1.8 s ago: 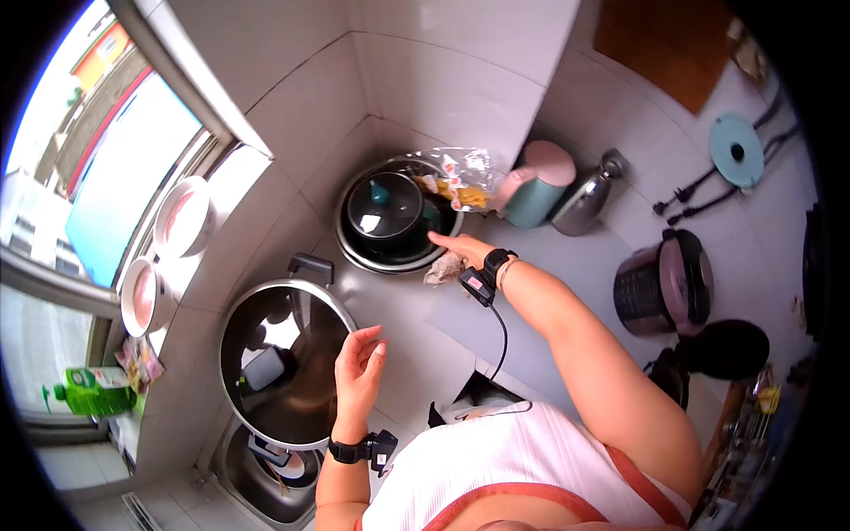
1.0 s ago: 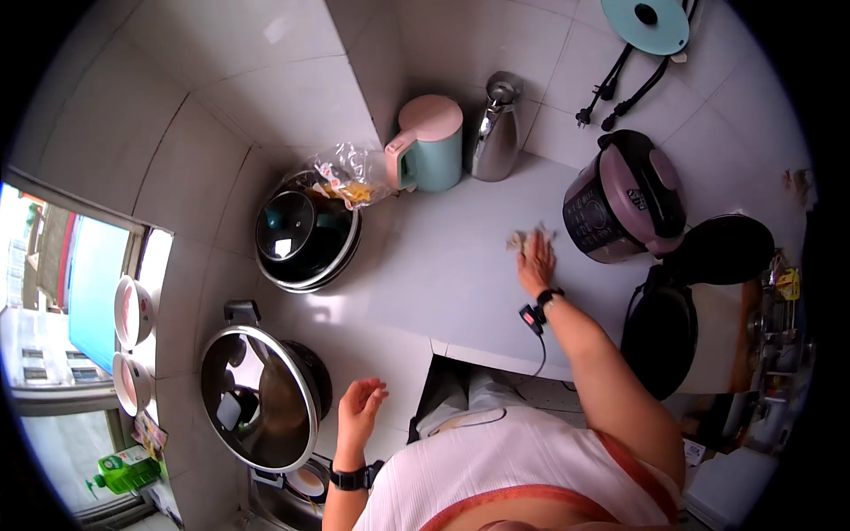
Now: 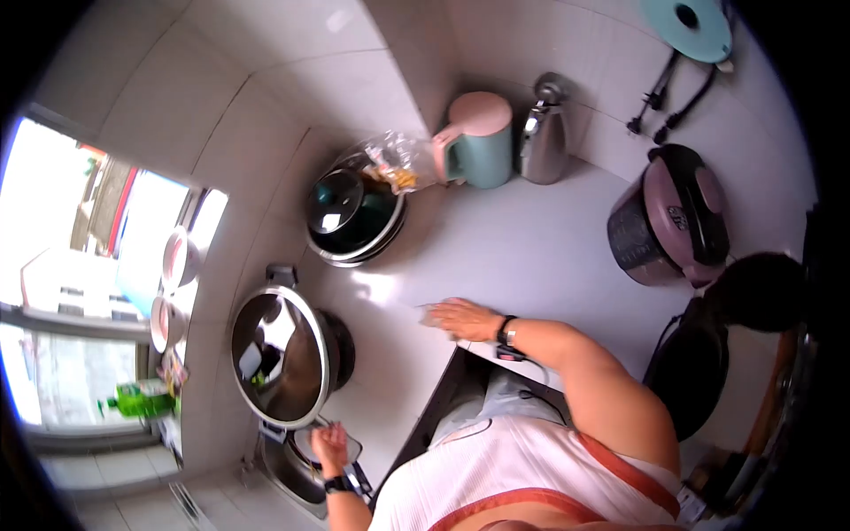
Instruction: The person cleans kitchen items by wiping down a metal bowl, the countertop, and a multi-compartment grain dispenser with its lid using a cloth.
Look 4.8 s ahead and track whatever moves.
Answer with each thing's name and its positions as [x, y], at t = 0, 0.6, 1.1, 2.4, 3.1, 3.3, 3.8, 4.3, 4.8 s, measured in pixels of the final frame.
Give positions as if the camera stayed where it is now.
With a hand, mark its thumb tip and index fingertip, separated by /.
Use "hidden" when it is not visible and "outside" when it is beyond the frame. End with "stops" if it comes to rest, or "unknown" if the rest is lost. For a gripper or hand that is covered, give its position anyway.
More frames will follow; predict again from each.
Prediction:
beige cleaning cloth: [429, 315] [552, 320] [544, 314] [445, 346] [417, 346] [444, 349] [484, 296] [458, 308] [458, 308]
large wok with glass lid: [280, 356] [286, 351] [291, 336] [279, 335] [279, 335] [279, 335] [279, 335] [279, 335] hidden
left hand: [317, 428]/[323, 426] [259, 421]/[272, 420] [271, 409]/[279, 408] [259, 413]/[261, 403] [383, 378]/[399, 373] [396, 381]/[408, 375] [370, 392]/[384, 385] [357, 424]/[387, 409] outside/[639, 528]
right hand: [453, 335]/[440, 326] [552, 350]/[546, 346] [540, 344]/[534, 338] [439, 356]/[437, 351] [421, 365]/[422, 357] [455, 359]/[457, 352] [457, 350]/[459, 324] [446, 439]/[448, 416] [621, 517]/[613, 503]

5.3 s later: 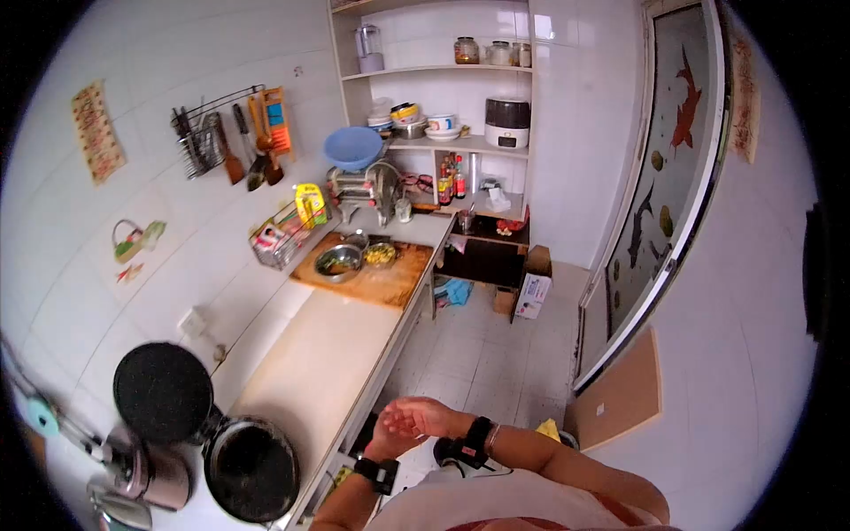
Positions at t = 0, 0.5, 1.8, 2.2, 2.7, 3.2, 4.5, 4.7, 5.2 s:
round multi-compartment grain dispenser: [507, 122] [507, 122] [500, 115] [499, 111] [496, 115] [491, 116] [446, 148] [421, 180] [388, 359]
white dispenser lid with gold-trimmed knob: [509, 100] [509, 100] [509, 100] [506, 99] [499, 103] [493, 104] [445, 136] [422, 162] [386, 331]
left hand: [389, 403]/[412, 407] [393, 313]/[401, 315] [454, 147]/[455, 148] [486, 111]/[478, 111] [472, 107]/[481, 114] [462, 114]/[471, 123] [432, 164]/[422, 174] [422, 204]/[404, 218] [436, 421]/[409, 430]
right hand: [402, 409]/[391, 412] [509, 317]/[505, 321] [510, 134]/[527, 126] [503, 129]/[527, 123] [505, 127]/[525, 122] [505, 127]/[520, 120] [467, 160]/[456, 165] [437, 185]/[423, 192] [372, 322]/[353, 343]

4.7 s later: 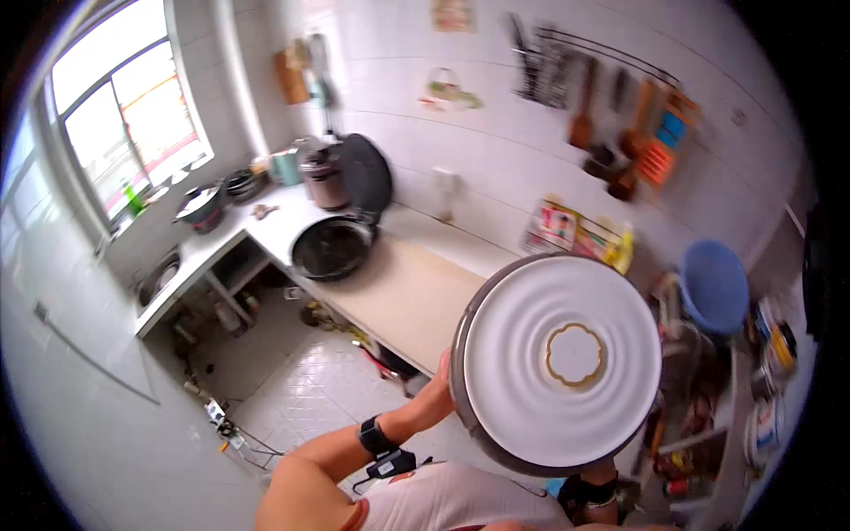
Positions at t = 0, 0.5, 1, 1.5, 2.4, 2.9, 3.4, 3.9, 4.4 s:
beige cleaning cloth: [263, 211] [263, 211] [263, 211] [263, 211] [263, 211] [262, 211] [280, 220] [165, 208] [148, 238]
round multi-compartment grain dispenser: [551, 372] [268, 295] [193, 277] [174, 256] [188, 242] stops
white dispenser lid with gold-trimmed knob: [564, 360] [247, 274] [183, 257] [165, 239] [180, 228] stops
left hand: [461, 362]/[474, 347] [237, 326]/[254, 320] [181, 315]/[185, 309] [162, 276]/[169, 276] [180, 257]/[185, 260] [166, 269]/[171, 275] [159, 266]/[163, 269] [137, 267]/[141, 268] [138, 234]/[139, 236]
right hand: [600, 420]/[596, 399] [322, 300]/[317, 288] [228, 255]/[223, 264] [199, 243]/[195, 248] [207, 231]/[204, 236] [250, 216]/[252, 206] [274, 209]/[275, 210] [157, 197]/[159, 199] [147, 225]/[147, 232]

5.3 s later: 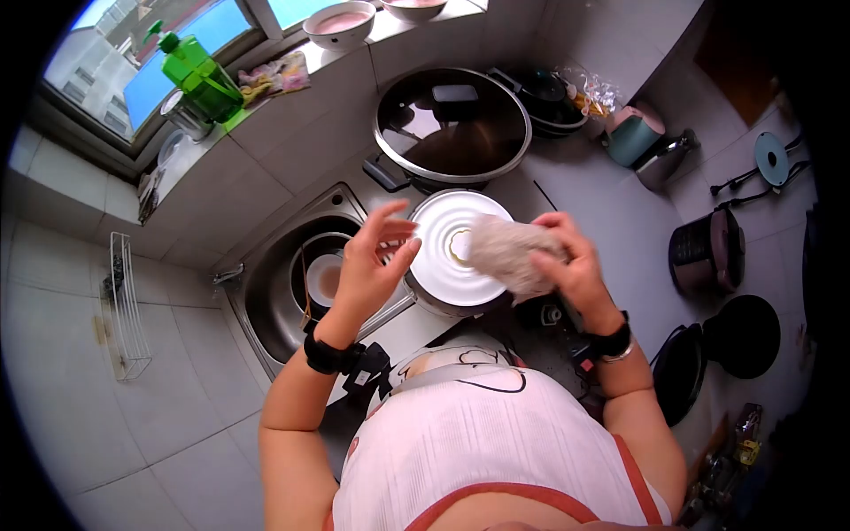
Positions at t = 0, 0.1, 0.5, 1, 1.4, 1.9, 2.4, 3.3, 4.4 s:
beige cleaning cloth: [513, 254] [560, 247] [537, 252] [545, 284] [460, 301] [306, 313] [259, 301] [278, 311] [252, 285]
white dispenser lid with gold-trimmed knob: [461, 247] [461, 247] [464, 247] [473, 232] [349, 274] [274, 332] [266, 337] [284, 283] [275, 314]
left hand: [418, 248]/[413, 212] [434, 264]/[441, 234] [471, 261]/[474, 230] [481, 249]/[483, 209] [269, 296]/[307, 273] [270, 356]/[265, 336] [261, 355]/[257, 342] [269, 301]/[273, 291] [265, 344]/[260, 323]
right hand: [531, 260]/[530, 244] [552, 246]/[555, 233] [533, 230]/[539, 219] [531, 237]/[517, 238] [417, 256]/[403, 262] [265, 287]/[272, 293] [222, 292]/[233, 296] [243, 304]/[249, 306] [253, 299]/[245, 282]

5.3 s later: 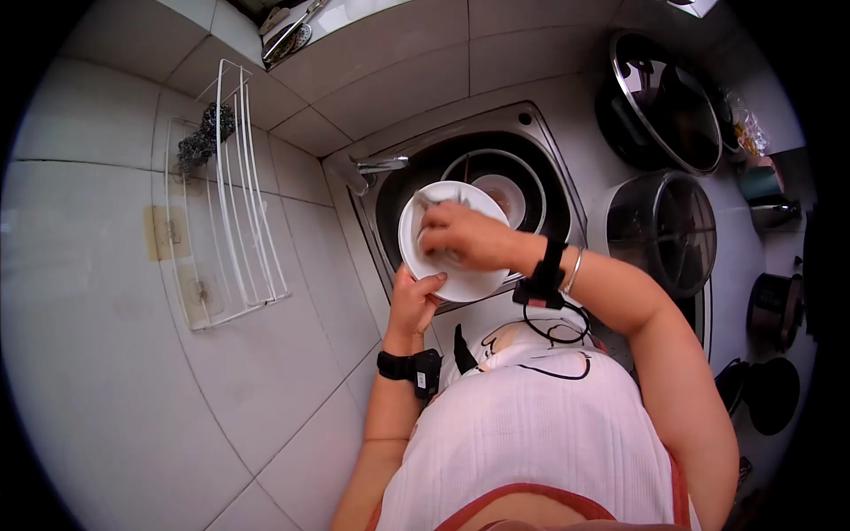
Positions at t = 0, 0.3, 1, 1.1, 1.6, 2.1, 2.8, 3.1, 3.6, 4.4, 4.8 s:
beige cleaning cloth: [436, 219] [438, 204] [453, 269] [463, 252] [481, 225] [451, 211] [483, 196] [463, 220] [467, 225] [444, 251] [457, 211]
white dispenser lid with gold-trimmed knob: [454, 242] [458, 237] [448, 225] [446, 227] [432, 230] [443, 235] [421, 229] [422, 227] [427, 233] [417, 233] [444, 235]
left hand: [441, 275]/[435, 244] [444, 270]/[439, 239] [430, 254]/[422, 232] [428, 254]/[423, 233] [410, 260]/[409, 239] [419, 262]/[418, 240] [398, 261]/[395, 240] [401, 256]/[398, 233] [402, 261]/[400, 239] [406, 261]/[409, 240] [423, 266]/[424, 247]
right hand: [454, 241]/[434, 237] [457, 231]/[437, 227] [477, 267]/[453, 258] [484, 255]/[462, 247] [494, 234]/[474, 222] [463, 227]/[445, 215] [492, 203]/[475, 192] [478, 230]/[456, 219] [487, 241]/[458, 236] [457, 257]/[437, 245] [478, 214]/[452, 205]

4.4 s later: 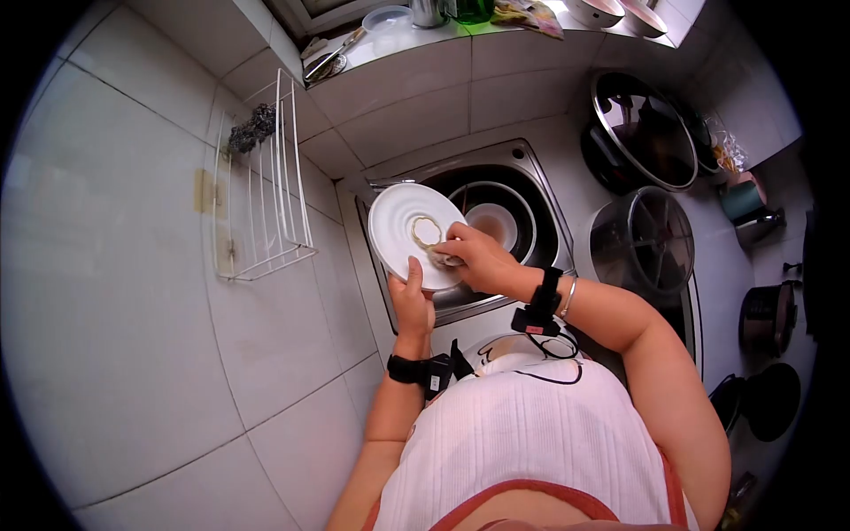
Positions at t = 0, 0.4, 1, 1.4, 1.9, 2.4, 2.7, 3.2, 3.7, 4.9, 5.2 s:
beige cleaning cloth: [445, 254] [457, 214] [482, 212] [468, 231] [450, 218] [456, 246] [436, 219] [430, 240] [466, 216] [465, 201] [417, 229]
white dispenser lid with gold-trimmed knob: [422, 235] [446, 237] [423, 214] [424, 213] [444, 230] [421, 218] [439, 225] [428, 225] [428, 227] [442, 235] [460, 241]
left hand: [412, 257]/[414, 242] [427, 262]/[427, 248] [420, 247]/[420, 234] [417, 246]/[417, 233] [434, 255]/[434, 242] [414, 245]/[416, 232] [436, 250]/[439, 235] [413, 247]/[417, 233] [407, 248]/[411, 234] [426, 263]/[427, 249] [442, 263]/[439, 248]
right hand: [456, 259]/[439, 247] [475, 218]/[453, 207] [494, 204]/[483, 191] [476, 230]/[460, 217] [461, 244]/[446, 243] [464, 252]/[450, 242] [447, 231]/[434, 208] [443, 254]/[430, 237] [478, 234]/[463, 223] [471, 202]/[457, 182] [431, 247]/[409, 240]

